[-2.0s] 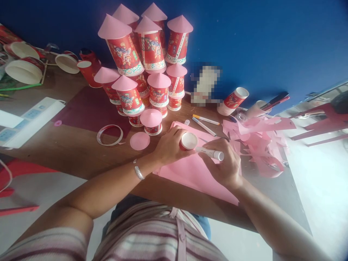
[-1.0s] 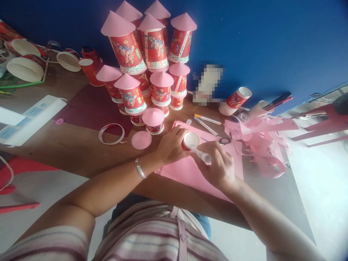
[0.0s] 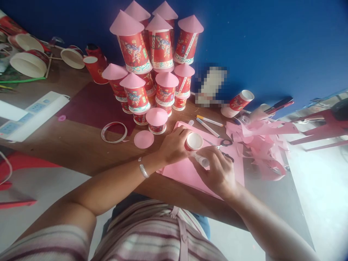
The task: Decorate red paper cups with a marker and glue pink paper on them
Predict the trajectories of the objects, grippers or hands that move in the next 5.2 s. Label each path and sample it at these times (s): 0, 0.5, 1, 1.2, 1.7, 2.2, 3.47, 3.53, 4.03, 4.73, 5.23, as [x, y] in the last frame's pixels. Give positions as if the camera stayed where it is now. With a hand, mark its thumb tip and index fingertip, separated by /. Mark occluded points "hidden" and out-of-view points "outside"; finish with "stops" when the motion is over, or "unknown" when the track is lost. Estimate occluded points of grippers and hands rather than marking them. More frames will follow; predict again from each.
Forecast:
short red paper cup: [193, 143] [194, 149] stops
white glue stick: [201, 160] [238, 147] [208, 137] [202, 136] [199, 129] [207, 132] [214, 136] [213, 136] [218, 135] [225, 146] [222, 148]
left hand: [197, 151]/[193, 138] [197, 165]/[202, 137] unknown
right hand: [195, 155]/[198, 155] [223, 145]/[228, 146] [198, 138]/[204, 137] [194, 137]/[199, 137] [192, 130]/[199, 130] [197, 135]/[205, 136] [203, 137]/[210, 139] [203, 137]/[209, 139] [207, 137]/[215, 139] [212, 144]/[218, 147] [212, 146]/[217, 149]

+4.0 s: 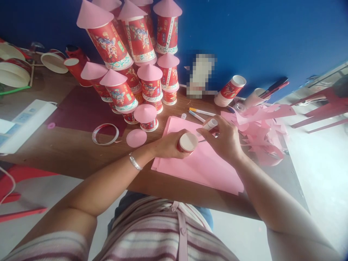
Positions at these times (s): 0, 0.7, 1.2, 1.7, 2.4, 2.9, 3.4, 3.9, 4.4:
white glue stick: [209, 125] [216, 136] [214, 138] [222, 118] [191, 124] [192, 118] [193, 118] [186, 134] [189, 129]
left hand: [191, 155]/[192, 140] [191, 155]/[191, 141] [191, 155]/[190, 141] [191, 155]/[191, 140] [192, 152]/[193, 138] [192, 152]/[191, 143] [192, 152]/[191, 141] [190, 152]/[187, 147] [192, 153]/[191, 141]
right hand: [198, 129]/[206, 131] [203, 136]/[209, 138] [203, 138]/[209, 140] [220, 112]/[216, 121] [183, 127]/[188, 126] [182, 123]/[188, 122] [184, 121]/[192, 122] [179, 137]/[185, 138] [182, 134]/[186, 128]

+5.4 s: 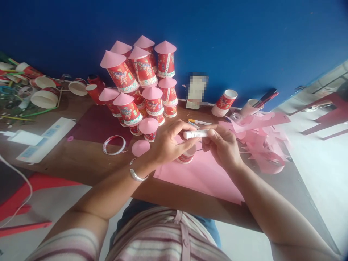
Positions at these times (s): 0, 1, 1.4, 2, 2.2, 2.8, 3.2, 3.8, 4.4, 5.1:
white glue stick: [197, 134] [193, 133] [194, 133] [205, 119] [203, 120] [209, 119] [208, 119] [204, 123] [204, 124] [200, 128]
small clear glue cap: [182, 127] [182, 127] [182, 127] [182, 127] [182, 127] [186, 122] [188, 119] [194, 118] hidden hidden
left hand: [197, 137]/[193, 132] [194, 136]/[188, 131] [196, 136]/[189, 133] [144, 148]/[146, 142] [141, 151]/[143, 142] [180, 127]/[185, 128] [189, 120]/[189, 120] [197, 121]/[194, 118] [189, 123]/[188, 115] [168, 140]/[170, 140]
right hand: [209, 129]/[203, 133] [203, 136]/[203, 129] [203, 136]/[202, 130] [213, 122]/[213, 123] [211, 124]/[211, 124] [214, 122]/[214, 125] [214, 121]/[214, 123] [209, 124]/[209, 124] [208, 126]/[209, 124] [207, 132]/[206, 129]

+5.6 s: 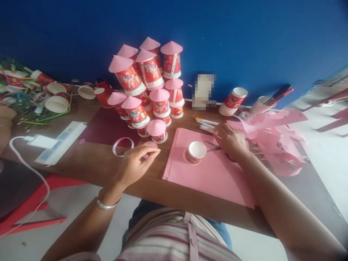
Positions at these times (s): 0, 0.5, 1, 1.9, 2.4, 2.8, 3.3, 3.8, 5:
pink paper cone: [150, 148] [149, 150] [150, 150] [149, 172] [141, 196] [153, 159] [206, 142] [201, 148] [200, 148]
left hand: [157, 153]/[160, 153] [148, 155]/[148, 144] [145, 156]/[149, 147] [140, 185]/[131, 192] [143, 200]/[142, 209] [147, 168]/[144, 174] [201, 144]/[189, 150] [195, 145]/[182, 151] [195, 146]/[184, 149]
right hand: [218, 133]/[215, 131] [217, 132]/[215, 130] [221, 146]/[218, 142] [145, 193]/[145, 165] [138, 215]/[136, 188] [185, 159]/[183, 147] [219, 146]/[221, 157] [209, 154]/[214, 164] [206, 155]/[210, 165]

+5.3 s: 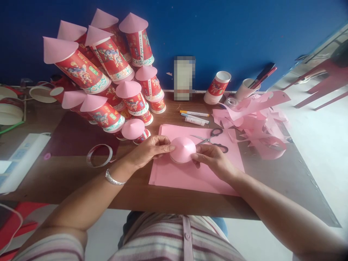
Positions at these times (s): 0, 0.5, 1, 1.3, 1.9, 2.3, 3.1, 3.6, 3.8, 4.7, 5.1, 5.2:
left hand: [178, 147]/[166, 150] [179, 148]/[169, 151] [179, 148]/[168, 151] [180, 149]/[167, 150] [178, 148]/[168, 150] [176, 141]/[167, 149] [179, 140]/[168, 145] [178, 151]/[177, 132] [182, 157]/[183, 135] [185, 159]/[184, 138] [184, 157]/[184, 135] [183, 156]/[183, 136]
right hand: [190, 156]/[197, 165] [189, 154]/[197, 165] [188, 148]/[196, 159] [190, 149]/[195, 156] [190, 149]/[195, 156] [191, 145]/[195, 155] [187, 143]/[192, 151] [190, 148]/[188, 135] [184, 152]/[180, 138] [183, 154]/[178, 138] [184, 152]/[180, 135] [184, 152]/[180, 136]

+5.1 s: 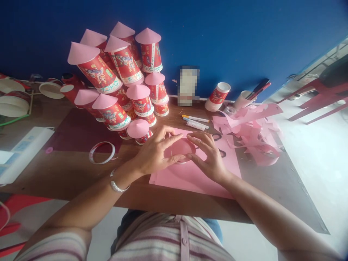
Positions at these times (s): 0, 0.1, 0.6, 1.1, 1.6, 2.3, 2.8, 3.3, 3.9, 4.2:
left hand: [185, 157]/[186, 137] [185, 157]/[186, 138] [180, 154]/[183, 130] [185, 163]/[184, 138] [186, 163]/[182, 144] [178, 146]/[180, 137] [177, 144]/[178, 137] [179, 145]/[179, 138] [185, 163]/[184, 137] [185, 163]/[183, 136]
right hand: [186, 153]/[183, 137] [186, 153]/[183, 137] [187, 155]/[188, 133] [174, 157]/[188, 122] [172, 156]/[187, 122] [184, 157]/[196, 131] [196, 148]/[202, 123] [191, 148]/[192, 127] [186, 156]/[201, 129] [186, 158]/[201, 129]

